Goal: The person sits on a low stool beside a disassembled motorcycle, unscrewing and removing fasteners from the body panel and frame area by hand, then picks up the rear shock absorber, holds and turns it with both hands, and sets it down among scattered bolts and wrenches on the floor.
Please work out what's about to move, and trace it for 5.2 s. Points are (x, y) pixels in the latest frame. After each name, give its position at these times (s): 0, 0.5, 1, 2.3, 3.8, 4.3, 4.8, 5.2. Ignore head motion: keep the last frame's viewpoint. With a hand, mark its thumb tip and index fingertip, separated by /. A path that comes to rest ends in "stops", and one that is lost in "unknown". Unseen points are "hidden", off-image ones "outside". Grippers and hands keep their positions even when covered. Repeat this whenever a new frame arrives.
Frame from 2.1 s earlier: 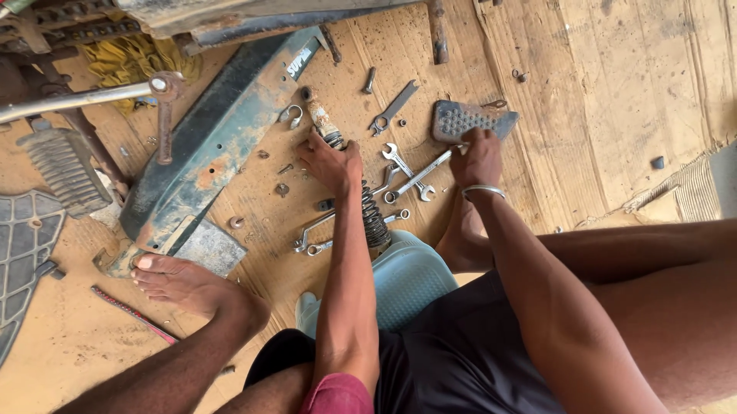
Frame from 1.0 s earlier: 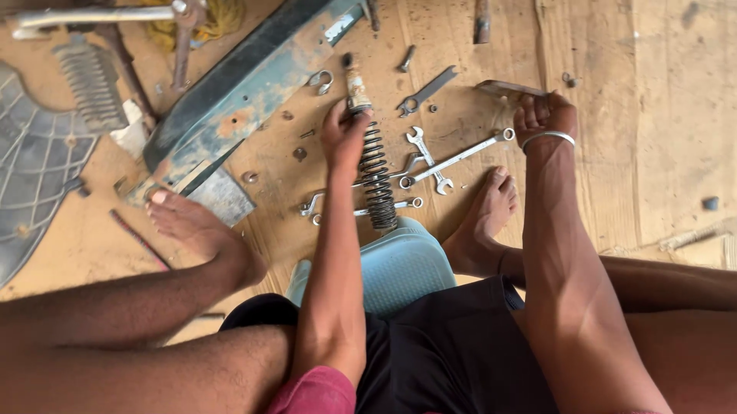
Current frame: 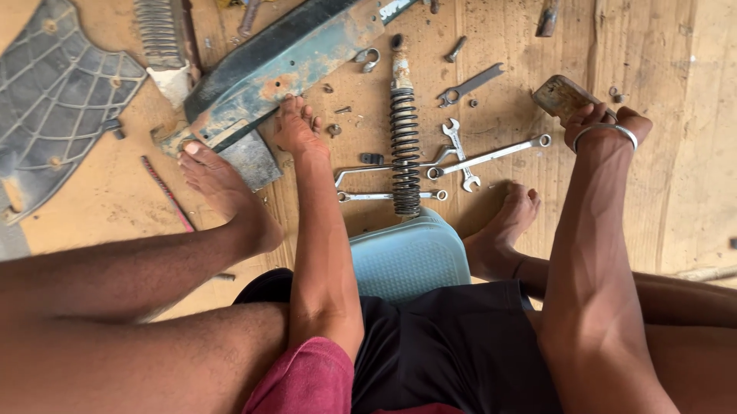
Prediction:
perforated grey foot pedal: (570, 101) (571, 97) (547, 121) (547, 129) (519, 144) stops
flat dark ring spanner: (472, 84) (472, 84) (472, 84) (477, 82) (497, 60) outside hidden hidden
left hand: (288, 96)/(289, 98) (289, 97)/(292, 97) (282, 99)/(288, 100) (469, 102)/(475, 90) (505, 94)/(512, 88) outside outside outside
right hand: (627, 111)/(612, 110) (633, 107)/(616, 105) (567, 136)/(553, 133) (555, 137)/(560, 134) (502, 71)/(508, 52) outside outside outside

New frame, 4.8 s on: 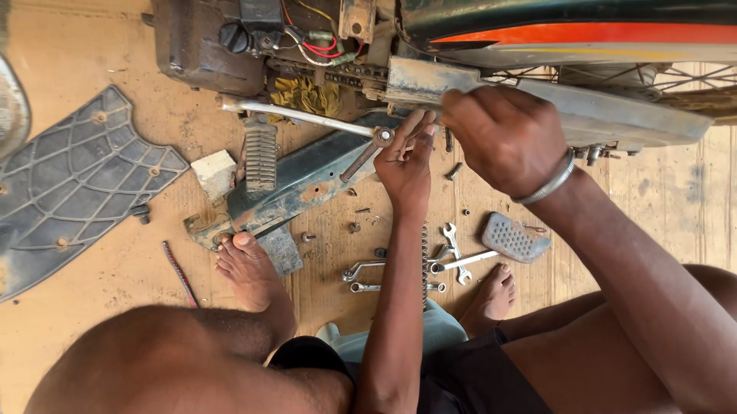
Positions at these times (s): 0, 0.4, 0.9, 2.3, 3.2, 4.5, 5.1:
left hand: (431, 129)/(421, 108) (433, 136)/(419, 106) (446, 144)/(442, 133) (457, 146)/(448, 107) (458, 155)/(427, 101) (461, 153)/(432, 99) (474, 158)/(427, 101)
right hand: (448, 113)/(452, 100) (447, 125)/(434, 108) (421, 130)/(408, 114) (477, 124)/(496, 123) (441, 98)/(439, 66) (447, 99)/(456, 87) (485, 120)/(487, 111)

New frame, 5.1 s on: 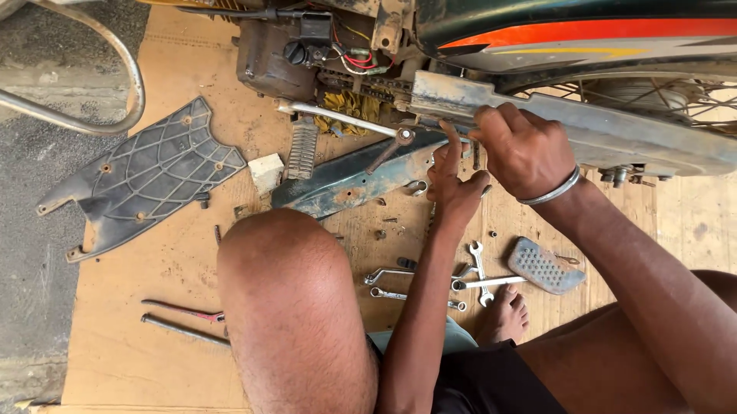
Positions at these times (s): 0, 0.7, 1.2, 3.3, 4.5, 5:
left hand: (490, 175)/(448, 122) (482, 175)/(447, 121) (471, 173)/(455, 126) (503, 175)/(491, 150) (491, 177)/(467, 127) (493, 173)/(483, 141)
right hand: (487, 129)/(487, 121) (452, 112)/(461, 100) (414, 116)/(402, 89) unknown

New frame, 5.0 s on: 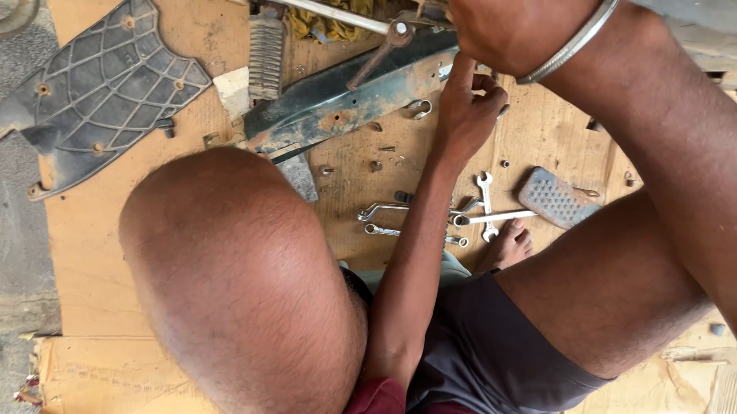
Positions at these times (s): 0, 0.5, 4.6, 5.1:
left hand: (505, 90)/(495, 47) (510, 83)/(494, 54) (499, 79)/(455, 6) (499, 79)/(447, 5)

